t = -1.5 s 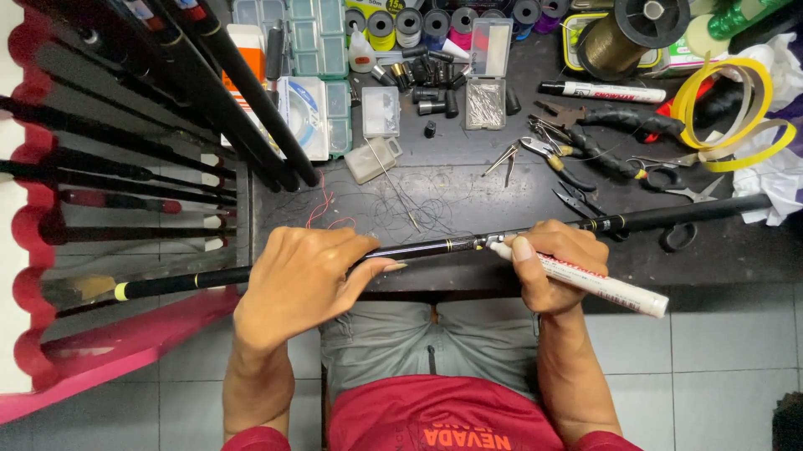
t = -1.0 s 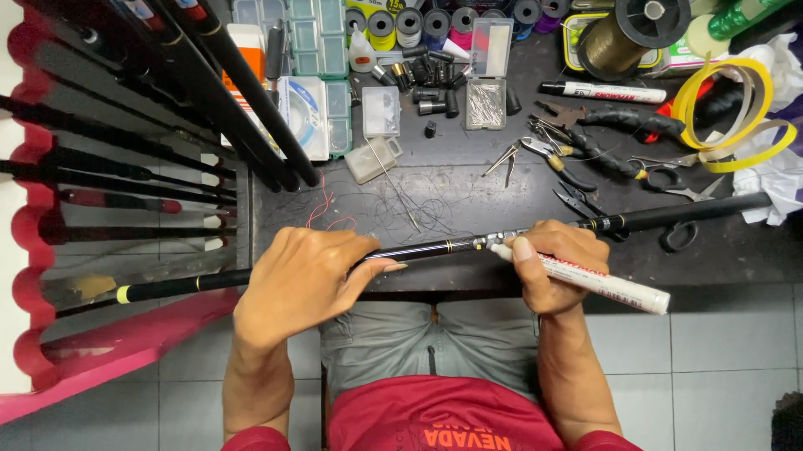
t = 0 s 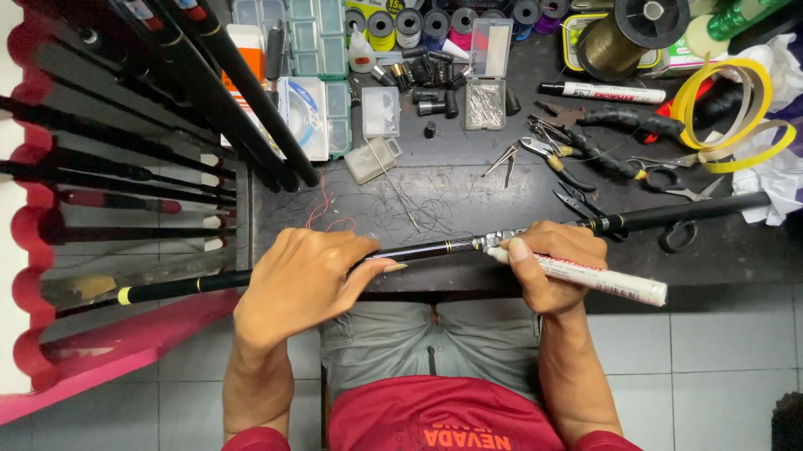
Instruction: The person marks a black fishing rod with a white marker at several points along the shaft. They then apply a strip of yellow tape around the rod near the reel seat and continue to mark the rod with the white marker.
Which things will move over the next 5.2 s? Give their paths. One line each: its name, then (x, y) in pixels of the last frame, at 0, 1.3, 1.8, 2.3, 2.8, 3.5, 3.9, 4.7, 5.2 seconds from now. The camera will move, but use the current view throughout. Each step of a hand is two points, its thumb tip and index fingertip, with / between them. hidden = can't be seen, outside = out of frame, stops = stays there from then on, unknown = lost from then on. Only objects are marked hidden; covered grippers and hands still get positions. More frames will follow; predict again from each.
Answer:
black fishing rod: (433, 247) (432, 246) (438, 250) (441, 255) (413, 258) (466, 250) (476, 246) (296, 259) (294, 243)
white marker: (577, 273) (583, 275) (614, 317) (644, 350) (683, 309) (752, 284) (774, 283) (583, 438) (480, 433)
left hand: (389, 267)/(377, 253) (387, 265)/(377, 251) (385, 256)/(376, 259) (381, 273)/(375, 255) (345, 264)/(334, 263) (364, 264)/(339, 254) (362, 254)/(339, 248) (475, 375)/(472, 285) (397, 387)/(415, 314)
right hand: (510, 239)/(511, 261) (527, 238)/(517, 237) (566, 252)/(560, 218) (601, 237)/(602, 216) (607, 257)/(641, 225) (691, 248)/(724, 227) (710, 254)/(745, 237) (505, 334)/(548, 326) (427, 365)/(457, 343)

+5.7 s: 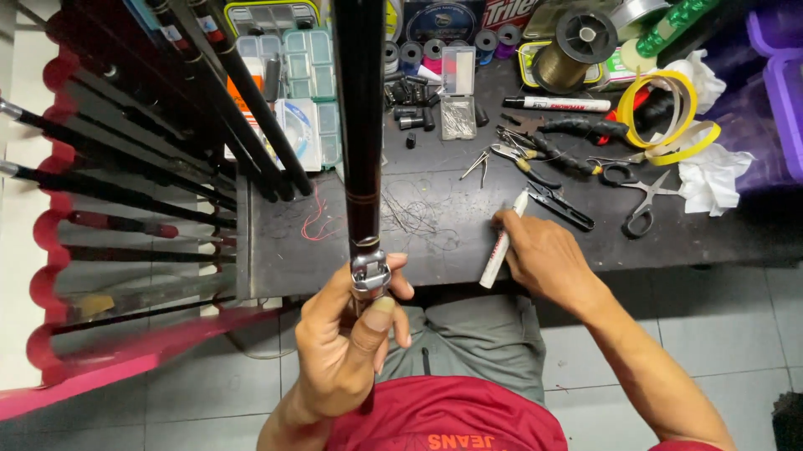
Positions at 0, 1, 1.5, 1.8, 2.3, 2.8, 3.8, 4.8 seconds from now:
black fishing rod: (363, 200) (432, 194) (451, 185) (455, 183) (478, 184) (453, 179) (458, 179) (459, 182)
white marker: (504, 238) (472, 207) stops
thin yellow tape roll: (650, 113) (651, 100) (650, 103) (561, 125) (570, 109) (522, 149) (500, 194) (504, 191)
left hand: (382, 303)/(398, 261) (434, 266)/(429, 258) (449, 252)/(420, 210) (449, 247)/(413, 200) (476, 240)/(432, 182) (453, 222)/(422, 181) (455, 228)/(444, 194) (455, 230)/(449, 192)
right hand: (510, 245)/(501, 222) (631, 98)/(642, 107) (657, 115)/(654, 126) (567, 142)/(568, 149) (508, 141)/(551, 137) (535, 164)/(515, 194) (488, 193)/(487, 210) (487, 191)/(486, 208)

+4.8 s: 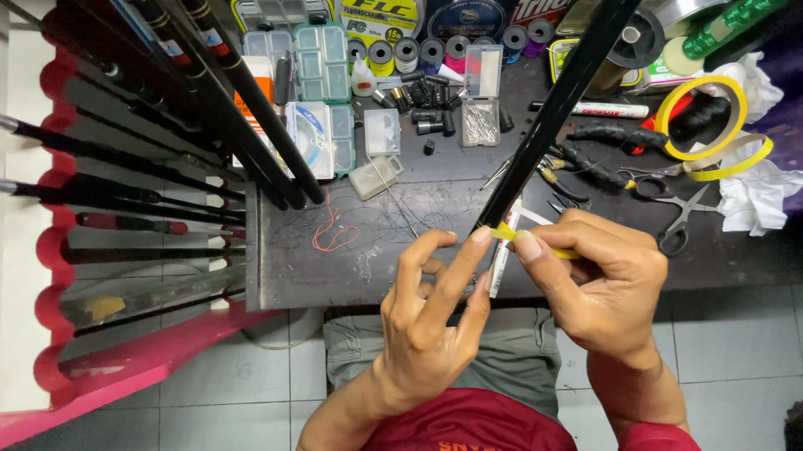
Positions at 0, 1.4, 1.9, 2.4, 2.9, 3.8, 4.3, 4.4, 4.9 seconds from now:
black fishing rod: (491, 222) (471, 216) (472, 238) (467, 238) (473, 248) (476, 256) (491, 265) (493, 266) (513, 260)
thin yellow tape roll: (542, 236) (538, 234) (567, 236) (567, 244) (563, 251) (554, 258) (540, 255) (535, 253) (537, 272)
left hand: (483, 270)/(480, 237) (468, 261)/(456, 228) (462, 286)/(455, 241) (473, 307)/(432, 292) (474, 314)/(456, 284) (466, 315)/(480, 295) (468, 322)/(500, 331) (468, 322)/(501, 332) (502, 324)/(484, 279)
right hand: (523, 235)/(520, 252) (547, 262)/(558, 282) (564, 240)/(574, 252) (564, 251)/(565, 255) (563, 252)/(564, 265) (547, 259)/(550, 269) (532, 248)/(539, 267) (528, 246)/(536, 270) (506, 275)/(492, 265)

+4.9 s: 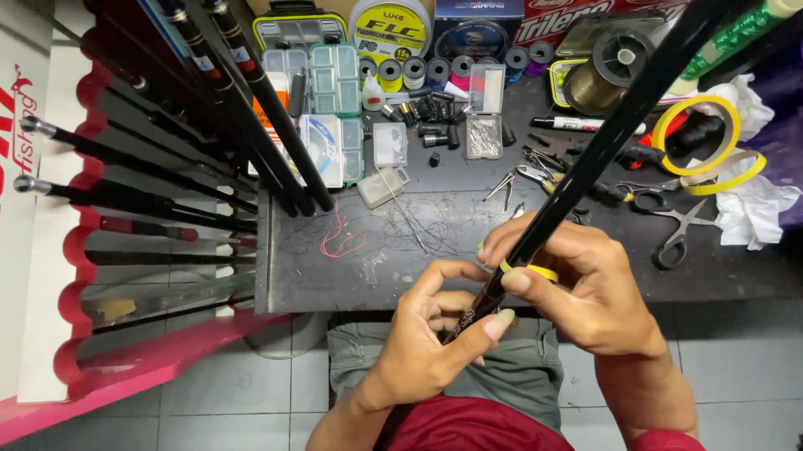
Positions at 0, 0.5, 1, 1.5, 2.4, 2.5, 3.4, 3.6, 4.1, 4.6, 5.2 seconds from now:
black fishing rod: (514, 261) (492, 240) (473, 251) (443, 246) (481, 239) (483, 242) (463, 250) (462, 252) (472, 259) (489, 264) (463, 244)
thin yellow tape roll: (537, 271) (537, 259) (534, 244) (502, 276) (501, 235) (502, 239) (531, 278) (529, 276) (528, 281) (549, 292) (512, 257)
black thread snips: (577, 218) (577, 218) (577, 218) (577, 218) (577, 218) (577, 218) (577, 218) (587, 225) (622, 220) (538, 259) (594, 223)
left hand: (503, 322)/(487, 280) (499, 256)/(484, 220) (501, 262)/(483, 245) (477, 255)/(470, 254) (504, 253)/(493, 241) (505, 253)/(494, 247) (491, 267)/(486, 259) (489, 269)/(487, 260) (501, 277)/(495, 271) (512, 284)/(504, 275) (497, 260)/(490, 255)
right hand: (508, 273)/(494, 265) (519, 277)/(515, 249) (570, 230)/(500, 243) (635, 198)/(625, 191) (518, 328)/(515, 272) (495, 367)/(490, 272) (603, 238)/(590, 233) (576, 237)/(592, 217) (621, 234)/(611, 210) (530, 275)/(610, 261) (590, 250)/(600, 198)

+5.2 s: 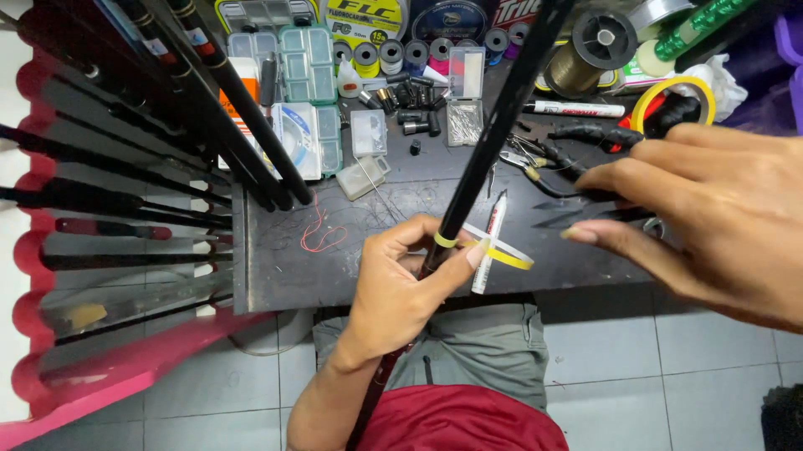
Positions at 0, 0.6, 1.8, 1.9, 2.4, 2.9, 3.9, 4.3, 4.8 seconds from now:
black fishing rod: (447, 236) (453, 230) (525, 230) (528, 223) (490, 211) (483, 199) (499, 194) stops
white marker: (491, 242) (491, 242) (491, 242) (491, 242) (491, 242) (500, 240) (572, 300) (580, 304) (585, 297)
thin yellow tape roll: (498, 248) (501, 249) (566, 210) (565, 207) (538, 205) (565, 211) stops
black thread snips: (580, 210) (555, 222) stops
left hand: (483, 251)/(475, 246) (485, 247)/(478, 243) (480, 242)/(498, 216) (499, 284)/(496, 258) (478, 282)/(469, 265) (474, 271)/(460, 252) (486, 272)/(477, 252) stops
right hand: (576, 238)/(585, 184) (529, 290)/(504, 251) (526, 225)/(516, 226) (530, 226)/(523, 224) (522, 206)/(528, 186) (507, 231)/(500, 219) (545, 283)/(540, 259) (551, 268)/(541, 256) (553, 261)/(533, 250)

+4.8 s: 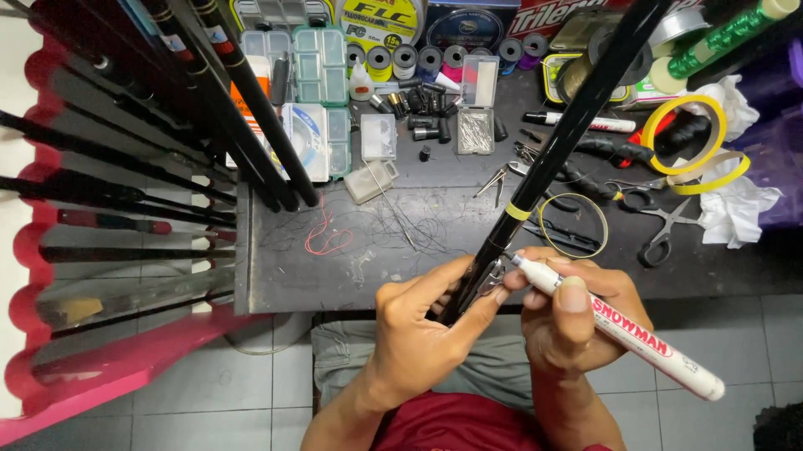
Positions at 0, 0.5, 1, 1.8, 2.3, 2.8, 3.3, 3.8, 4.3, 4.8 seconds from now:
black fishing rod: (518, 210) (519, 213) (520, 213) (518, 215) (490, 209) (495, 230) (533, 249) (434, 233) (400, 260) (491, 323)
white marker: (616, 326) (621, 328) (625, 339) (614, 334) (651, 314) (639, 366) (629, 409) (668, 322) (639, 266) (787, 395)
left hand: (499, 289)/(488, 272) (498, 293)/(490, 267) (507, 292)/(494, 268) (503, 294)/(493, 270) (483, 296)/(478, 273) (481, 308)/(461, 288) (507, 318)/(492, 295) (437, 303)/(417, 277) (393, 316)/(377, 300) (444, 366)/(432, 334)
right hand: (569, 279)/(548, 267) (570, 281)/(540, 278) (596, 306)/(572, 290) (574, 293)/(553, 283) (629, 283)/(628, 249) (606, 332)/(612, 274) (576, 358)/(567, 314) (640, 280)/(652, 269) (610, 252)/(618, 234) (648, 334)/(712, 368)

